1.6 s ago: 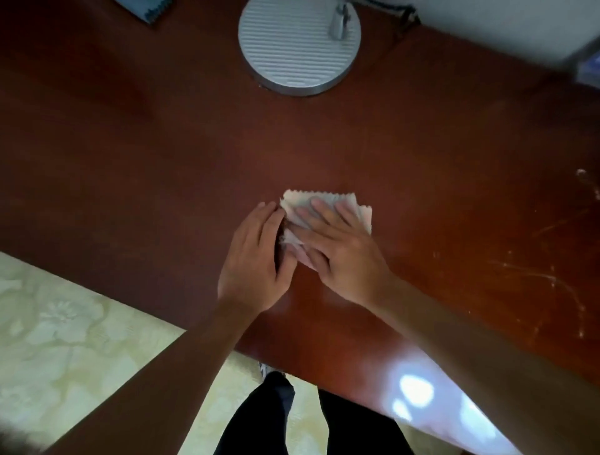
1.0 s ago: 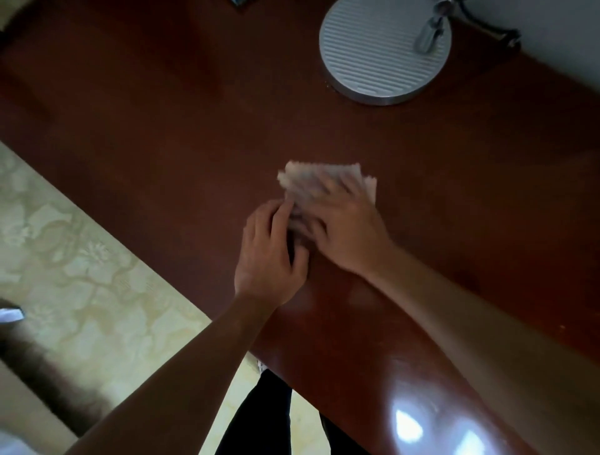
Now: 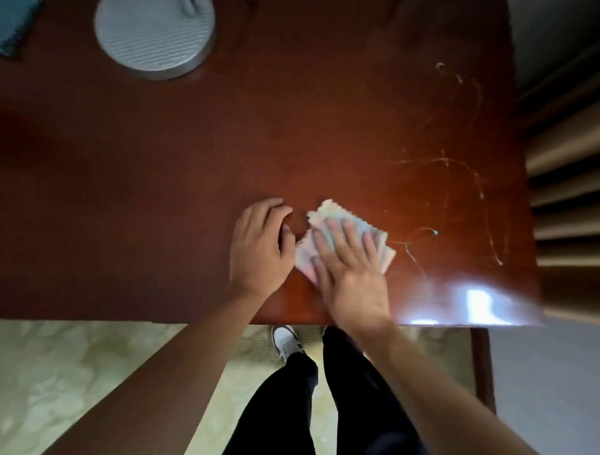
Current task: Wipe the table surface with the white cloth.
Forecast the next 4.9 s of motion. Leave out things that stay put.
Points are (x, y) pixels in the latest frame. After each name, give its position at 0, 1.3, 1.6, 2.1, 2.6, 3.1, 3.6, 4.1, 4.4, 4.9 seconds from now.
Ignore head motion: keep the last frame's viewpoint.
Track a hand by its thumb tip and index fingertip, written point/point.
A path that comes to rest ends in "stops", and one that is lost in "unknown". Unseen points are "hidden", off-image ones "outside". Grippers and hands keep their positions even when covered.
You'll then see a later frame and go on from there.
white cloth with zigzag edges: (343, 244) (446, 264) (523, 230) (473, 232) (437, 183) (380, 188) (361, 170) (347, 147) (349, 99) (335, 79)
left hand: (280, 227)/(285, 212) (393, 223)/(398, 206) (396, 220)/(397, 205) (397, 219)/(398, 204) (388, 217)/(381, 193) (330, 156)/(324, 135) (334, 144)/(315, 123) (331, 142)/(303, 124) (330, 141)/(301, 124) (325, 142)/(305, 127)
right hand: (319, 256)/(320, 230) (421, 268)/(430, 241) (505, 229)/(514, 209) (454, 237)/(449, 210) (417, 191)/(410, 167) (366, 203)/(345, 184) (355, 191)/(335, 175) (335, 171)/(320, 163) (333, 109)/(317, 90) (318, 96)/(308, 69)

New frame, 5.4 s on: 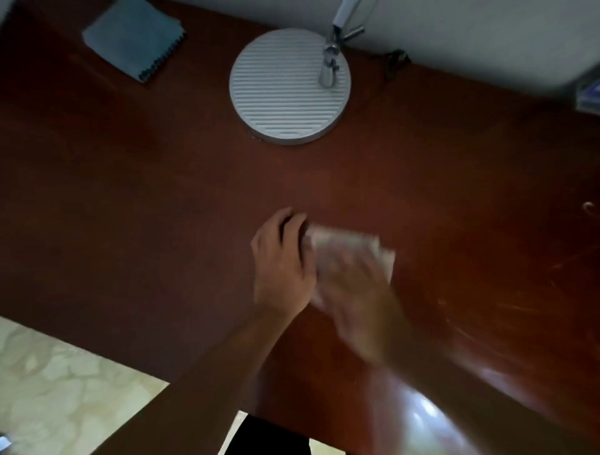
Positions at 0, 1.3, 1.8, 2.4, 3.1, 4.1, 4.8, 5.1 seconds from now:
white cloth with zigzag edges: (348, 265) (393, 254) (417, 327) (465, 261) (400, 419) (441, 378) (460, 317) (463, 288)
left hand: (303, 239)/(301, 218) (315, 266)/(319, 248) (388, 333)/(398, 311) (374, 329)/(378, 301) (380, 324)/(364, 289) (378, 325)/(364, 295) (379, 326)/(370, 293) (379, 326)/(370, 293)
right hand: (327, 284)/(314, 261) (378, 266)/(365, 240) (383, 346)/(372, 321) (451, 272)/(433, 242) (383, 438)/(364, 417) (416, 388)/(405, 361) (441, 325)/(427, 304) (442, 300)/(432, 271)

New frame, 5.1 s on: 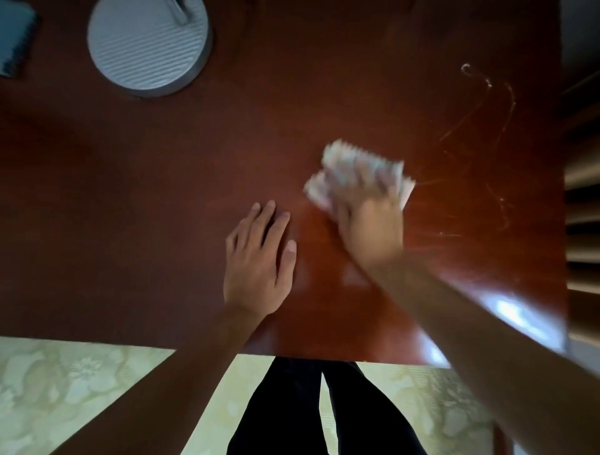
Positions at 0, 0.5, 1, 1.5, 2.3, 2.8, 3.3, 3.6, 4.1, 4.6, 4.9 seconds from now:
white cloth with zigzag edges: (359, 182) (351, 166) (411, 242) (403, 271) (533, 276) (552, 264) (439, 266) (502, 225) (453, 234) (473, 205) (464, 229)
left hand: (287, 238)/(280, 214) (281, 231)/(278, 207) (350, 204)/(354, 181) (373, 218)/(385, 193) (411, 255)/(421, 234) (411, 252)/(418, 229) (409, 246)/(417, 225) (396, 221)/(404, 203) (393, 219)/(401, 202) stops
right hand: (341, 199)/(332, 177) (324, 176)/(333, 144) (384, 243)/(401, 215) (375, 274)/(385, 248) (507, 273)/(515, 248) (522, 251)/(534, 233) (410, 263)/(413, 238) (481, 218)/(474, 205) (423, 236)/(422, 211) (452, 207)/(445, 185) (438, 236)/(430, 213)

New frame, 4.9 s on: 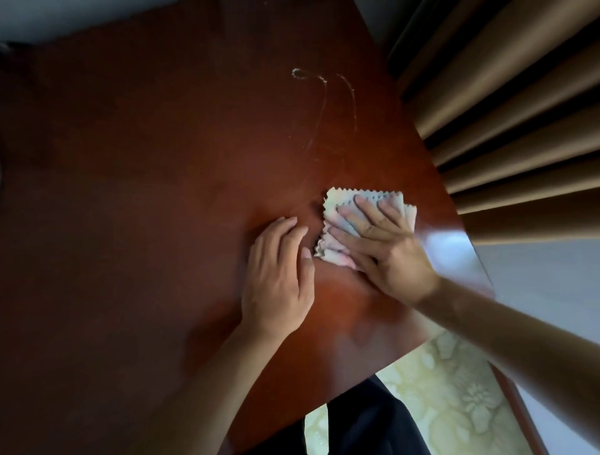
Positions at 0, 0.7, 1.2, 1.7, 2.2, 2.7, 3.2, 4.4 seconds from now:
white cloth with zigzag edges: (365, 227) (363, 231) (311, 242) (305, 177) (306, 204) (291, 87) (348, 79) (282, 47)
left hand: (299, 246)/(299, 228) (298, 247)/(296, 228) (261, 226)/(257, 206) (261, 198)/(251, 174) (263, 197)/(251, 177) (253, 119)/(237, 100) (268, 107)/(255, 97) (283, 104)/(257, 90)
right hand: (346, 244)/(331, 224) (339, 249)/(327, 226) (303, 265)/(280, 250) (291, 194)/(270, 181) (288, 224)/(272, 209) (269, 106)/(258, 82) (327, 94)/(319, 76) (268, 59)/(253, 45)

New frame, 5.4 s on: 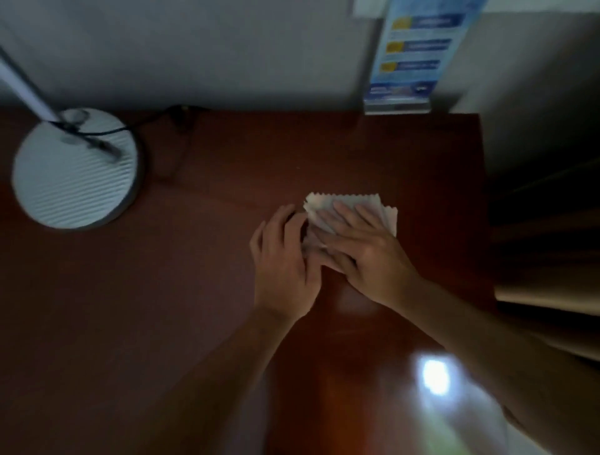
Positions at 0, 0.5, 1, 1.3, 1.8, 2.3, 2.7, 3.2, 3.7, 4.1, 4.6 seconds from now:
white cloth with zigzag edges: (349, 229) (282, 216) (282, 222) (291, 373) (352, 358) (445, 407) outside outside outside (121, 438) outside
left hand: (308, 237)/(301, 214) (240, 226)/(226, 202) (226, 225)/(220, 203) (244, 241)/(237, 210) (307, 318)/(322, 295) (368, 381)/(383, 356) (392, 414)/(406, 390) (335, 434)/(351, 412) (249, 442)/(266, 415) (60, 449)/(81, 429) outside
right hand: (328, 244)/(313, 227) (260, 233)/(247, 217) (264, 240)/(249, 219) (270, 388)/(258, 356) (329, 360)/(331, 326) (419, 396)/(426, 370) (433, 452)/(441, 425) outside/(365, 424) outside/(307, 438) (84, 446)/(93, 416) outside

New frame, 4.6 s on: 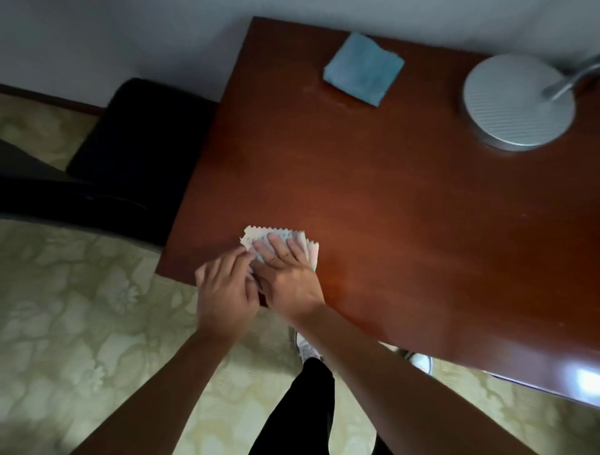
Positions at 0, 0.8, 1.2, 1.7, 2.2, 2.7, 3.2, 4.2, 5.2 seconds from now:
white cloth with zigzag edges: (279, 255) (223, 269) (207, 250) (231, 146) (243, 128) (327, 199) outside (587, 265) outside
left hand: (246, 281)/(251, 260) (178, 281)/(168, 260) (175, 239)/(172, 224) (213, 193)/(194, 184) (215, 191)/(196, 184) (293, 200)/(287, 184) (476, 233)/(467, 208) (475, 235)/(465, 208) outside
right hand: (256, 273)/(253, 257) (208, 299)/(194, 287) (186, 287)/(175, 269) (219, 156)/(212, 144) (230, 137)/(221, 124) (303, 210)/(301, 197) outside (564, 259)/(562, 241) outside

